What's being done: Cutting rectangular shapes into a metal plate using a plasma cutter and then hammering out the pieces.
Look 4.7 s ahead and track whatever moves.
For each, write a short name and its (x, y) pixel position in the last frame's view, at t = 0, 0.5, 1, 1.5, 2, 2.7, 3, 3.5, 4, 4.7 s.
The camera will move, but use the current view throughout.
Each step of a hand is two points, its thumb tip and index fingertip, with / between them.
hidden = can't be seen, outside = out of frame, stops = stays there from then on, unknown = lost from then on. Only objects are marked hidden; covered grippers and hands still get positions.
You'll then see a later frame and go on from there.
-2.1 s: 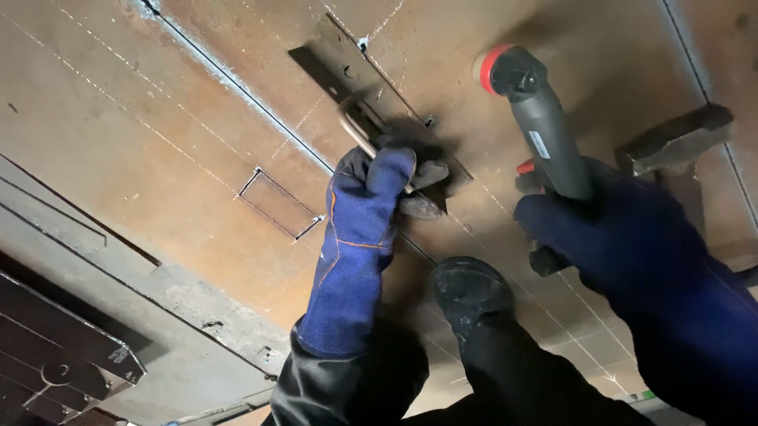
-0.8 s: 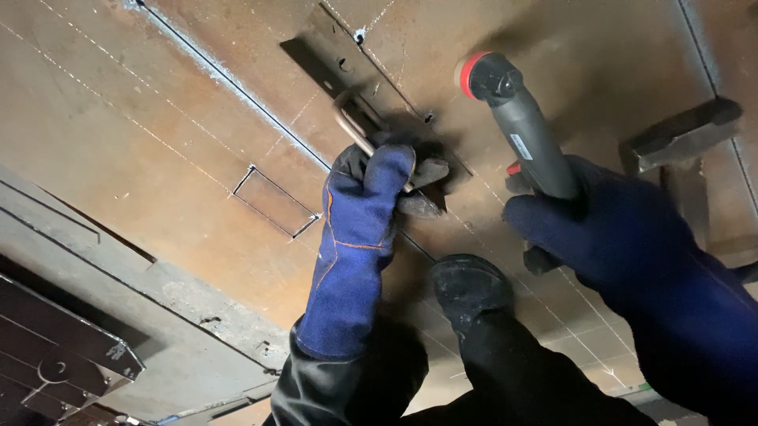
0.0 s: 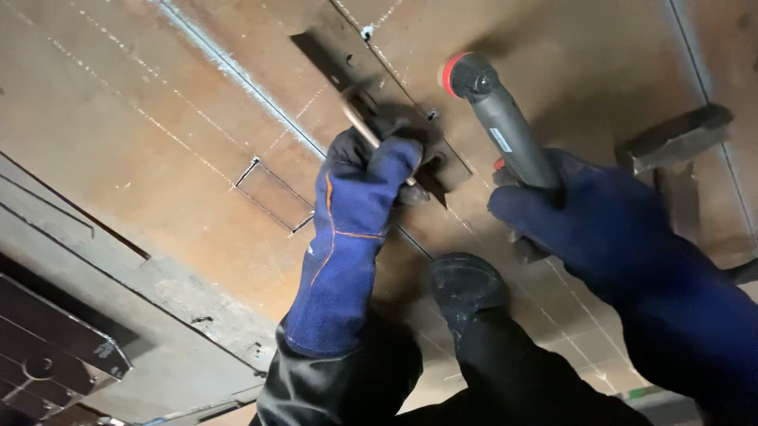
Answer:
black and red plasma cutter torch: (506, 127) (485, 108) (482, 109) (474, 88) (515, 159) (507, 149) (510, 138) (510, 137) (497, 116) (431, 70)
right hand: (501, 197)/(506, 184) (476, 182)/(494, 173) (482, 200)/(490, 175) (482, 176)/(480, 170) (517, 208)/(517, 219) (503, 202)/(505, 209) (507, 199)/(505, 202) (508, 196)/(506, 197) (495, 185)/(505, 190) (436, 132)/(451, 147)

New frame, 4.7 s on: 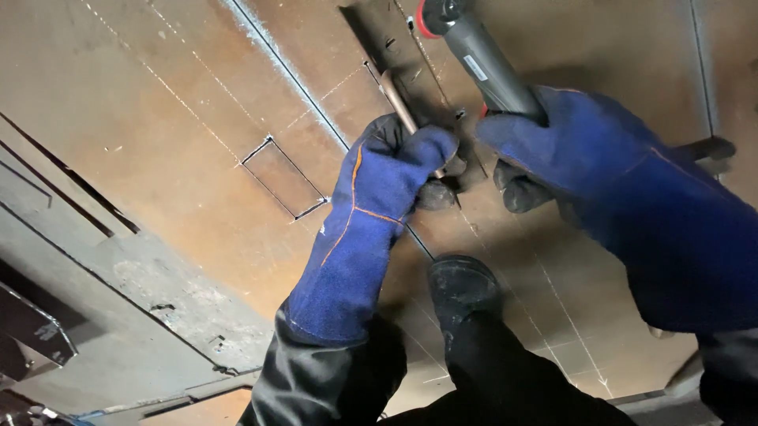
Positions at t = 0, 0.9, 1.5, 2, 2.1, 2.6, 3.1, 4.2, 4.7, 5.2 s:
black and red plasma cutter torch: (486, 65) (490, 69) (482, 69) (486, 63) (482, 59) (462, 75) (491, 52) hidden (533, 70) (538, 84)
left hand: (441, 138)/(443, 136) (438, 141)/(438, 139) (436, 139)/(438, 139) (436, 140)/(439, 135) (434, 145)/(437, 132) (437, 143)/(439, 133) (435, 138)/(438, 132) (434, 143)/(429, 130) (438, 151)/(431, 134) (438, 141)/(418, 146)
right hand: (484, 128)/(489, 146) (511, 170)/(488, 144) (483, 129)/(481, 143) (489, 120)/(490, 130) (478, 120)/(486, 134) (451, 139)/(477, 150) (560, 103)/(550, 115) unknown

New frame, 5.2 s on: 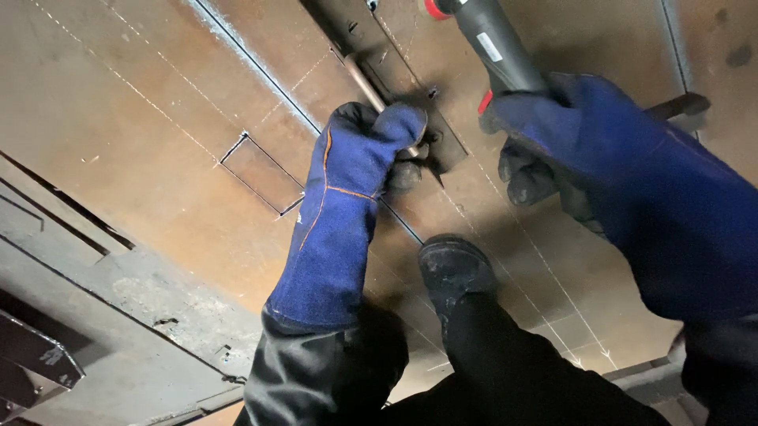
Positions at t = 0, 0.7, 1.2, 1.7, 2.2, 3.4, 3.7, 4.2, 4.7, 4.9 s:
black and red plasma cutter torch: (497, 47) (442, 35) (413, 58) (418, 57) (416, 59) (416, 53) (419, 55) (420, 60) (424, 61) (425, 64)
left hand: (412, 120)/(394, 128) (415, 130)/(407, 119) (415, 110)/(408, 124) (412, 125)/(400, 129) (414, 120)/(402, 131) (412, 129)/(402, 125) (412, 129)/(394, 123) stops
right hand: (519, 138)/(495, 143) (453, 97)/(458, 111) (411, 113)/(439, 129) (414, 115)/(446, 135) (416, 117)/(442, 136) (415, 113)/(459, 142) (417, 117)/(455, 136) (424, 115)/(453, 133) (425, 123)/(458, 138) (425, 122)/(461, 140)

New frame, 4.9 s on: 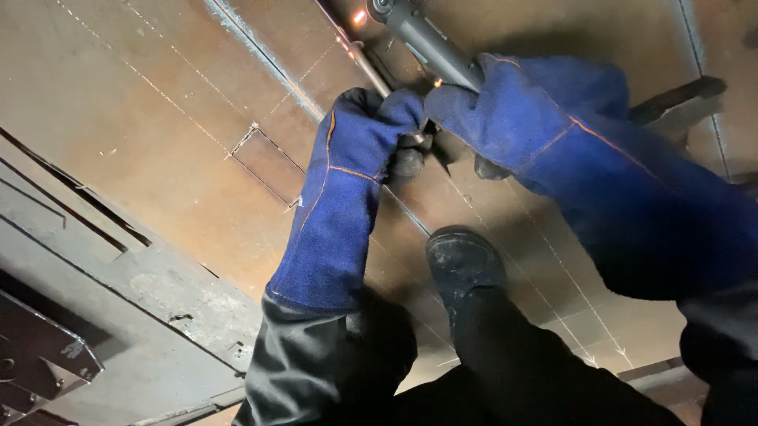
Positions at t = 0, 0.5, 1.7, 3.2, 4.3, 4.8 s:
black and red plasma cutter torch: (429, 46) (431, 50) (438, 60) (446, 73) (456, 81) (461, 80)
left hand: (412, 116)/(396, 113) (410, 124)/(399, 113) (414, 117)/(406, 123) (419, 118)/(413, 130) (416, 102)/(404, 124) (421, 97)/(414, 121)
right hand: (429, 104)/(466, 123) (435, 109)/(489, 145) (442, 115)/(487, 148) (450, 131)/(491, 155) (456, 138)/(495, 162) (465, 127)/(505, 149)

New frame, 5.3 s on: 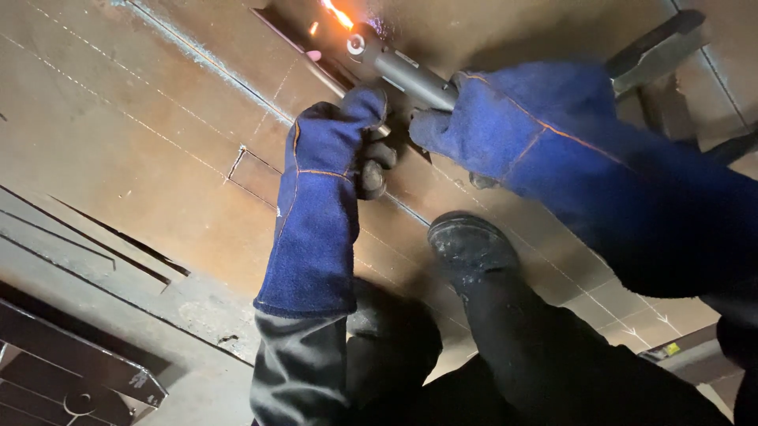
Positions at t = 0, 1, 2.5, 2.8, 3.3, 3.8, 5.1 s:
black and red plasma cutter torch: (409, 76) (416, 85) (420, 94) (422, 93) (426, 94) (431, 97) (436, 100)
right hand: (428, 115)/(475, 126) (425, 139)/(476, 148) (438, 150)/(487, 156) (479, 168)/(461, 161) (459, 166)/(459, 154) (442, 150)/(495, 150) (490, 147)/(518, 147)

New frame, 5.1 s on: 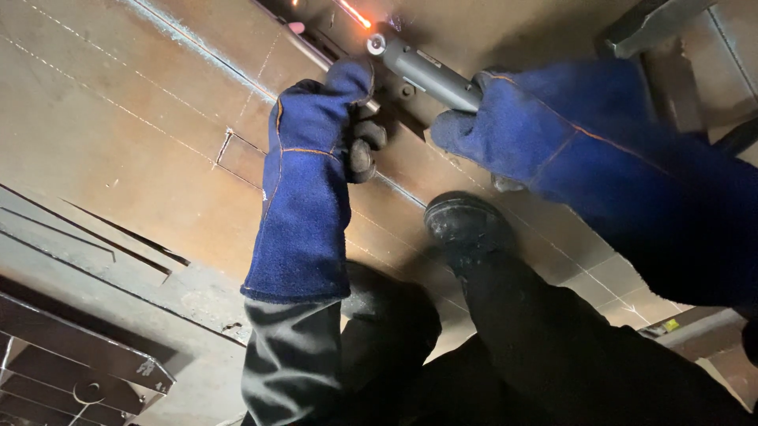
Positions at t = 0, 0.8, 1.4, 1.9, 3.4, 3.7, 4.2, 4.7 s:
black and red plasma cutter torch: (429, 76) (428, 76) (435, 79) (433, 82) (509, 121) (540, 130) (676, 123) (454, 202)
steel straightedge guide with handle: (333, 45) (333, 46) (333, 46) (333, 51) (328, 44) (312, 23) outside (421, 49)
left hand: (358, 67)/(365, 107) (361, 66)/(361, 103) (363, 67)/(353, 100) (361, 70)/(356, 103) (358, 61)/(365, 76) (381, 30)/(387, 55) (500, 32)/(525, 55) (315, 211)/(348, 203)
right hand: (486, 124)/(515, 123) (483, 138)/(511, 138) (444, 130)/(493, 127) (440, 140)/(493, 139) (514, 178)/(525, 173) (544, 193)/(544, 182) (660, 196)/(636, 197) (482, 245)/(470, 246)

